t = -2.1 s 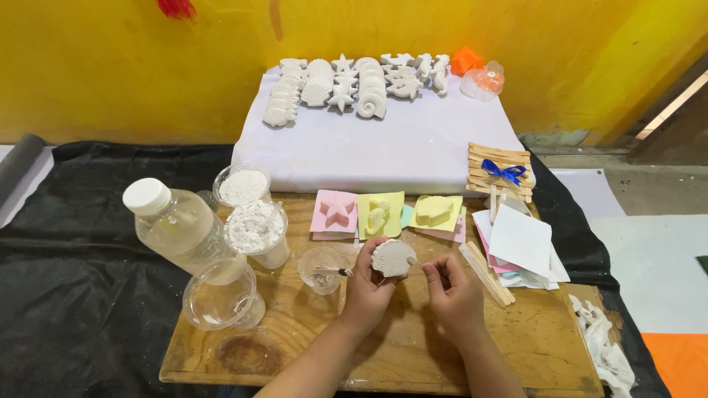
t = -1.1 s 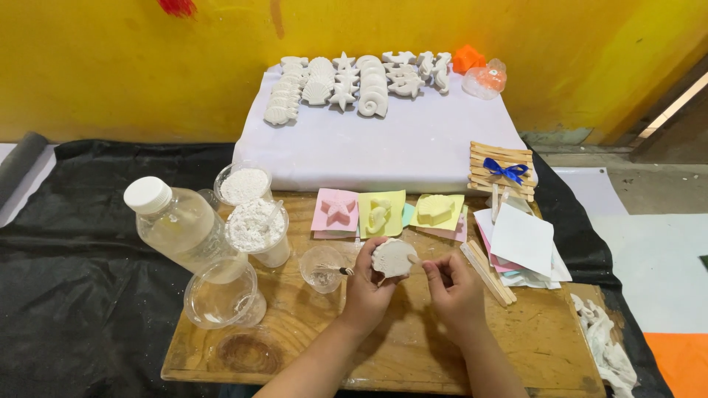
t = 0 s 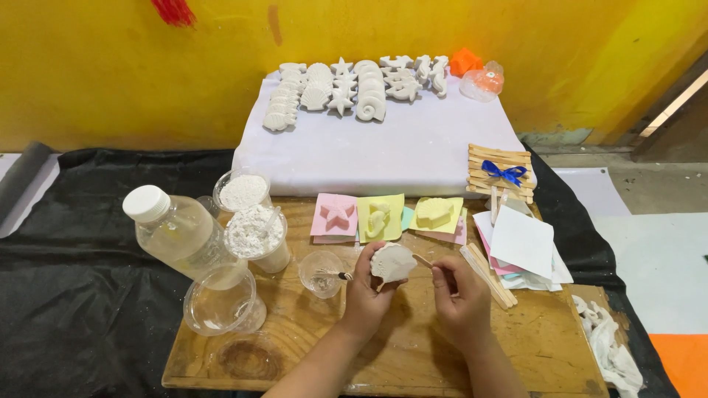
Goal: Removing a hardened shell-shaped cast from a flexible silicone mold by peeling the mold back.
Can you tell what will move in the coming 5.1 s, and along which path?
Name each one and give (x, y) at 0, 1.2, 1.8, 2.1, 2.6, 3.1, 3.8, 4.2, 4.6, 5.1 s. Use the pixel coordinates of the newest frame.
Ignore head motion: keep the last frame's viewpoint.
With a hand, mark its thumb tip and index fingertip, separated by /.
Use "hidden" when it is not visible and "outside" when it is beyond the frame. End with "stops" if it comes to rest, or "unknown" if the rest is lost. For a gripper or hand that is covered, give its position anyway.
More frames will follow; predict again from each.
wooden craft stick: (425, 262) (410, 268) (408, 271) (405, 272) (409, 265) (406, 270) (411, 264) (405, 272) (407, 277) (412, 274)
right hand: (433, 272)/(430, 272) (425, 274)/(413, 273) (424, 279)/(406, 272) (424, 280)/(408, 275) (427, 273)/(412, 269) (421, 280)/(409, 274) (429, 271)/(413, 266) (425, 277)/(407, 275) (426, 279)/(409, 281) (432, 279)/(416, 280)

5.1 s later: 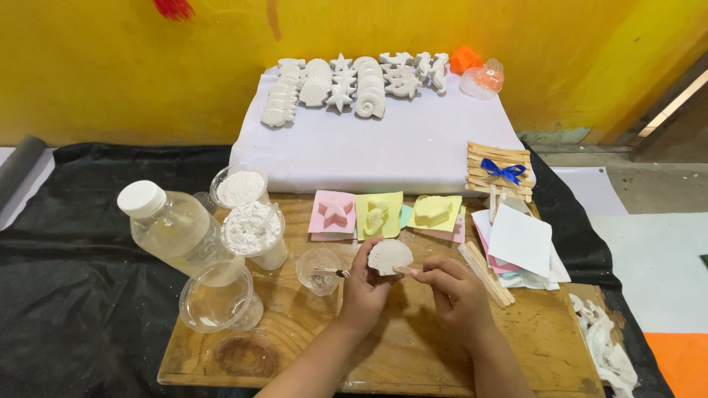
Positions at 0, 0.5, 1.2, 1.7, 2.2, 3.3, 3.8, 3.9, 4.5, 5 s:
right hand: (430, 277)/(415, 278) (424, 278)/(408, 282) (418, 277)/(414, 277) (417, 279)/(412, 278) (420, 275)/(416, 275) (414, 278)/(410, 279) (423, 269)/(418, 271) (420, 273)/(415, 274) stops

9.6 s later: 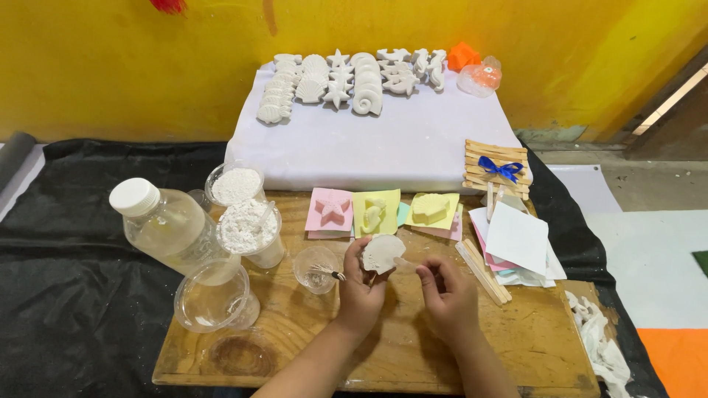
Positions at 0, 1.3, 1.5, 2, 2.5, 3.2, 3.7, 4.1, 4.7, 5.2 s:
wooden craft stick: (408, 264) (412, 266) (401, 270) (396, 272) (395, 276) (396, 274) (395, 271) (397, 271) (400, 275) (472, 262)
left hand: (390, 275)/(369, 242) (401, 274)/(379, 237) (397, 276)/(386, 239) (396, 273)/(387, 242) (392, 274)/(380, 241) (387, 277)/(381, 241) (392, 275)/(380, 241) (391, 277)/(380, 242) (389, 278)/(382, 241) (402, 277)/(388, 241)
right hand: (419, 271)/(416, 276) (421, 282)/(409, 272) (414, 287)/(399, 270) (413, 286)/(395, 272) (409, 287)/(392, 278) (412, 283)/(393, 276) (410, 280)/(392, 271) (414, 281)/(396, 271) (417, 291)/(395, 274) (481, 276)/(472, 268)

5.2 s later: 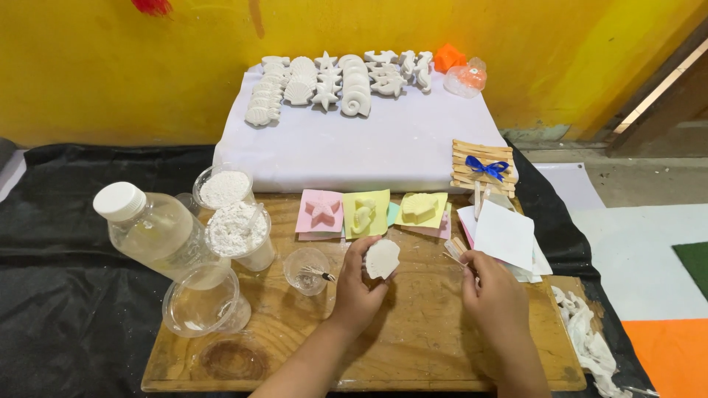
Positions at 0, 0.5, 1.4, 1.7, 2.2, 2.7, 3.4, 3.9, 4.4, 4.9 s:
wooden craft stick: (460, 259) (455, 251) (412, 271) (408, 268) (397, 276) (396, 278) (396, 270) (395, 277) (393, 278) (396, 267)
right hand: (469, 273)/(460, 265) (440, 254)/(463, 283) (415, 272)/(413, 282) (413, 269)/(411, 277) (401, 279)/(397, 281) (399, 281)/(395, 289) (399, 274)/(405, 287) (398, 277)/(408, 292) (394, 279)/(400, 292) (406, 274)/(404, 273)

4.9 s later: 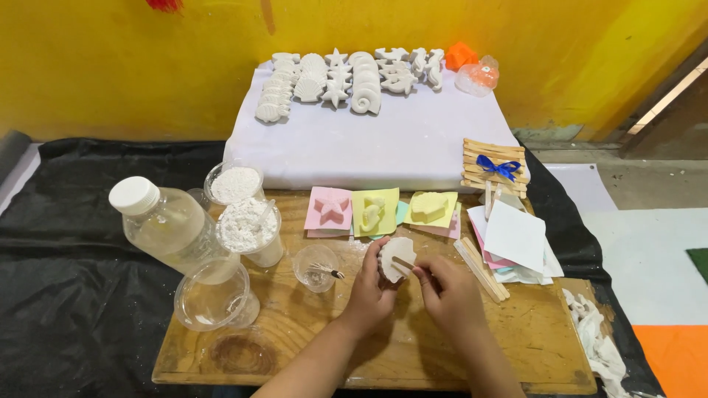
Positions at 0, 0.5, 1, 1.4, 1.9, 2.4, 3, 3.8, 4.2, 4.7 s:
wooden craft stick: (406, 265) (404, 277) (408, 276) (404, 275) (399, 275) (398, 273) (397, 268) (394, 272) stops
left hand: (400, 282)/(392, 241) (394, 280)/(391, 240) (395, 279)/(386, 239) (395, 278)/(386, 239) (394, 279)/(385, 239) (395, 277)/(383, 239) (396, 278)/(381, 237) stops
right hand: (416, 273)/(414, 272) (415, 287)/(405, 279) (415, 286)/(404, 279) (413, 282)/(407, 281) (405, 286)/(406, 297) (406, 283)/(410, 295) (409, 282)/(405, 282) (407, 284)/(402, 280) (409, 281)/(405, 278) (410, 285)/(406, 285)

